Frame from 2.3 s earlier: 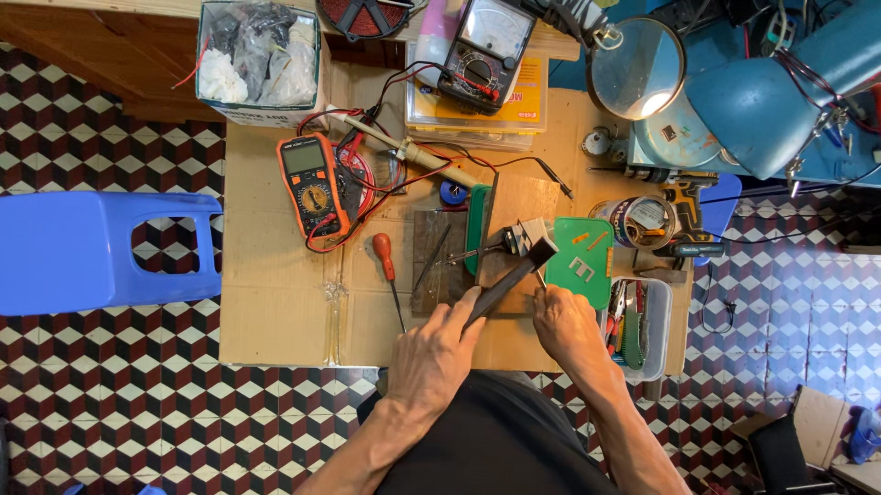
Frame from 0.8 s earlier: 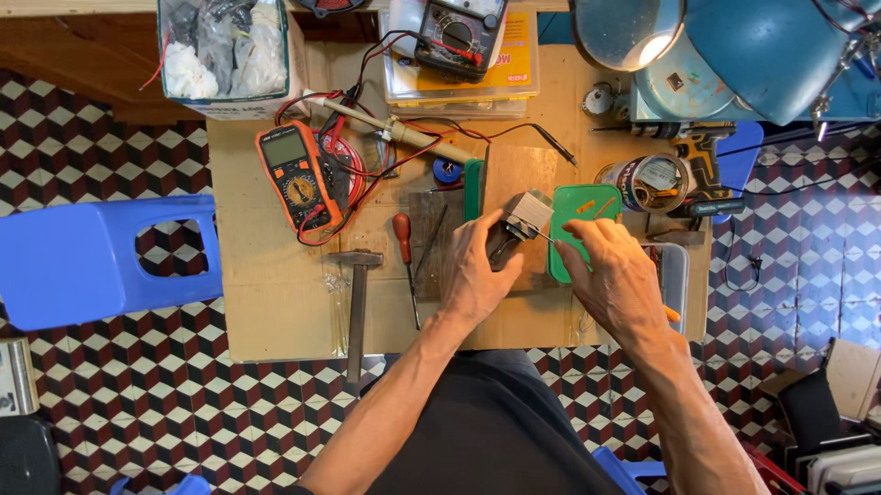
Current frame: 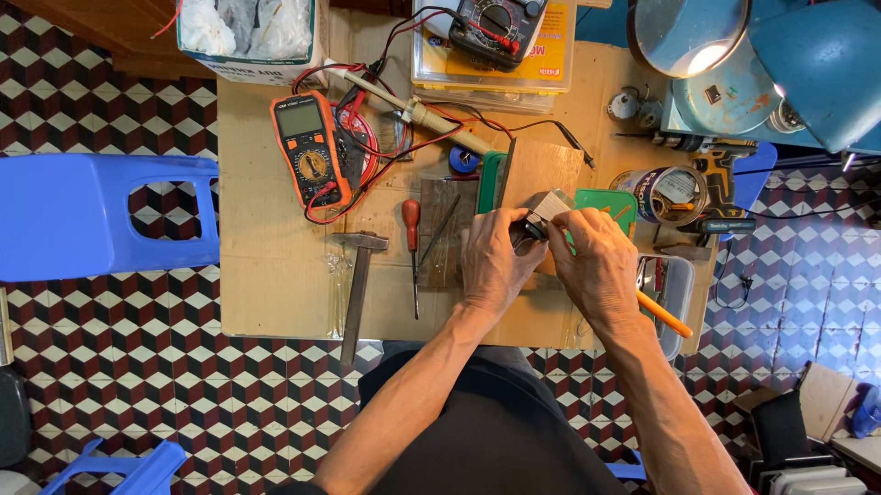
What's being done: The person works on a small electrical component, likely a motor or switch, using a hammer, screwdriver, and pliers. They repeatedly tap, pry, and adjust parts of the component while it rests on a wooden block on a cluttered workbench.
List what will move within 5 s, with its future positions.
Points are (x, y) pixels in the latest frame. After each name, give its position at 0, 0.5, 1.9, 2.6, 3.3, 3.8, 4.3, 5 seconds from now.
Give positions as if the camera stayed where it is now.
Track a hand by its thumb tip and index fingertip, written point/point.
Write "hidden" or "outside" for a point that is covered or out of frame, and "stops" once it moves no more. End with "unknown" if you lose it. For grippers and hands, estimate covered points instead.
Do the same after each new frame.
hammer with dark handle: (358, 286) (358, 286) (358, 286) (358, 286) (375, 279) (361, 296) (595, 373) (610, 430)
orange-handled screwdriver: (637, 296) (636, 291) (711, 245) (681, 263) (681, 263) (681, 263) (681, 263) (653, 224)
small metal motor with shaft: (542, 217) (542, 214) (572, 214) (574, 225) (573, 240) (573, 240) (573, 240) (548, 216)
left hand: (547, 245)/(522, 214) (546, 245)/(521, 212) (539, 224)/(541, 205) (542, 229)/(541, 218) (385, 308)/(355, 295) (375, 323)/(367, 316) (517, 398)/(528, 356) (513, 205)/(557, 204)
right hand: (551, 230)/(559, 226) (550, 229)/(557, 225) (636, 240)/(649, 221) (598, 284)/(598, 278) (553, 346)/(550, 342) (425, 343)/(433, 337) (544, 357)/(544, 336) (586, 394)/(584, 390)

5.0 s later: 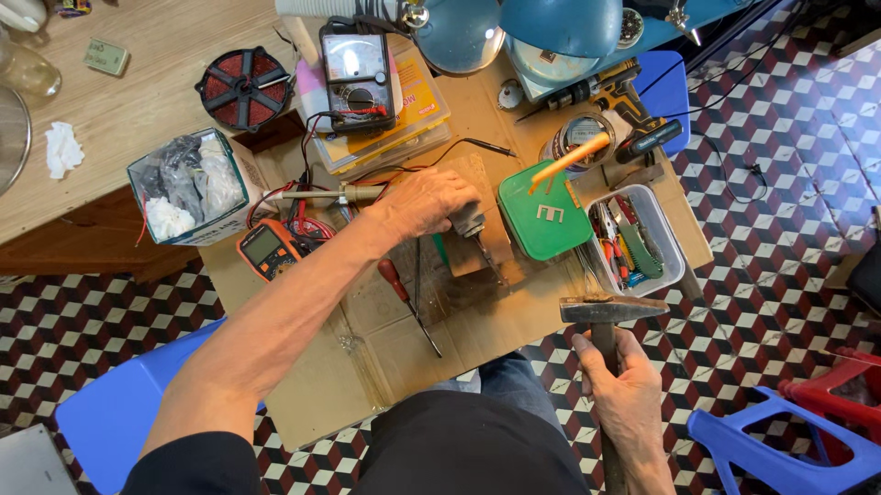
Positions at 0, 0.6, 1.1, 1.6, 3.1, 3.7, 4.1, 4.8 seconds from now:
hammer with dark handle: (606, 360) (542, 291) (542, 277) (526, 269) (515, 260) (516, 261) (510, 260) (519, 262)
orange-handled screwdriver: (548, 173) (391, 172) (390, 181) (392, 180) (395, 185) (391, 186) stops
small metal motor with shaft: (465, 217) (463, 229) (470, 228) (472, 226) (474, 227) (470, 229) (468, 230) (483, 225)
left hand: (444, 225)/(472, 204) (480, 243)/(444, 226) (458, 220)/(449, 211) (464, 216)/(463, 204) (460, 213)/(456, 211) (457, 213)/(452, 212) (459, 213)/(455, 211) (444, 214)/(448, 209)
right hand: (577, 340)/(581, 338) (526, 288)/(539, 267) (530, 267)/(541, 242) (513, 258)/(532, 230) (502, 255)/(517, 226) (501, 257)/(517, 230) (497, 258)/(512, 230) (507, 256)/(525, 228)

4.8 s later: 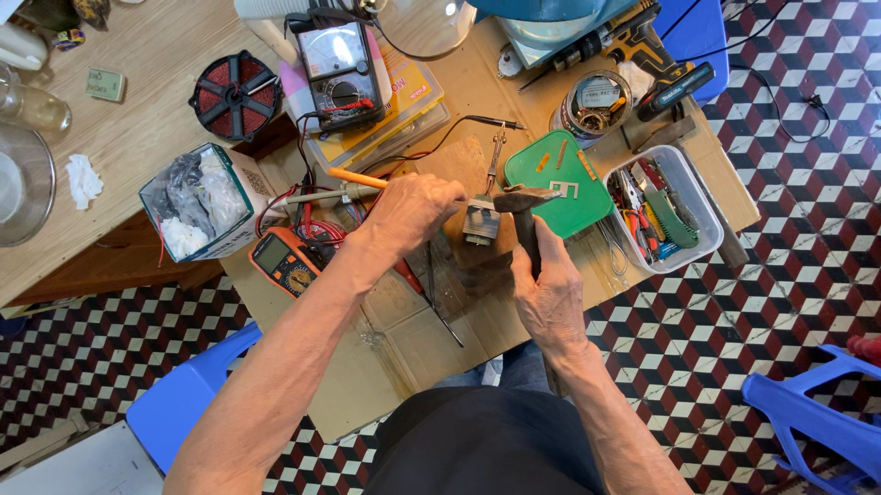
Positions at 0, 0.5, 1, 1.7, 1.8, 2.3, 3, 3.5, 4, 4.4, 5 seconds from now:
hammer with dark handle: (531, 254) (569, 257) (604, 294) (592, 266) stops
orange-handled screwdriver: (387, 184) (381, 178) (414, 158) (414, 158) (414, 158) (407, 168) (448, 154) (406, 164) (468, 154) (500, 168) (517, 174)
small metal motor with shaft: (482, 221) (482, 221) (482, 221) (482, 221) (482, 221) (508, 205) stops
left hand: (452, 205)/(456, 200) (455, 204)/(453, 195) (396, 190)/(374, 184) (385, 175)/(389, 166) (471, 205)/(434, 196) (527, 211)/(491, 202) (526, 209)/(487, 199) (528, 208)/(489, 199) (525, 204)/(483, 197) (523, 205)/(483, 198) (526, 207)/(490, 200)
right hand: (520, 248)/(537, 215) (554, 256)/(571, 226) (577, 294)/(564, 273) (530, 165)/(528, 149) (497, 143)/(493, 135) (363, 185)/(370, 166) (420, 148)/(458, 168) (364, 161)/(410, 179) (448, 136)/(494, 168) (472, 174)/(478, 172) (580, 173)/(574, 164)

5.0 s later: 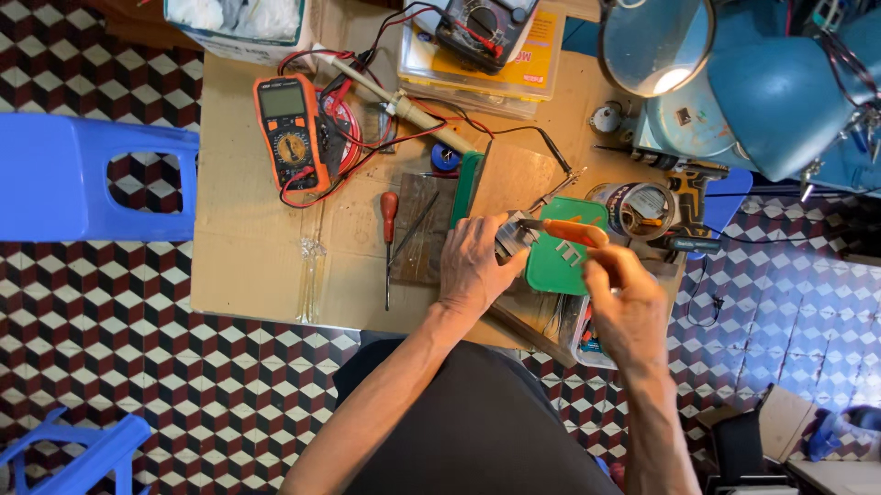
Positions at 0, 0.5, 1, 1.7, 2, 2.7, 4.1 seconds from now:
hammer with dark handle: (522, 330) (519, 337) (556, 363) (536, 327) (530, 320) (534, 315) (549, 288)
orange-handled screwdriver: (562, 230) (562, 230) (563, 229) (513, 207) (496, 203) (471, 190) (471, 181)
small metal motor with shaft: (513, 235) (510, 241) (531, 243) (524, 236) stops
left hand: (525, 251)/(503, 220) (532, 262)/(512, 227) (554, 266)/(558, 207) (528, 221)/(519, 202) (510, 219)/(506, 202) (508, 223)/(502, 210) (516, 210)/(512, 205)
right hand: (590, 267)/(590, 254) (507, 342)/(516, 329) (537, 350)/(534, 354) (524, 316)/(541, 301) (517, 312)/(542, 293) (519, 307)/(545, 285) (535, 279)/(574, 257)

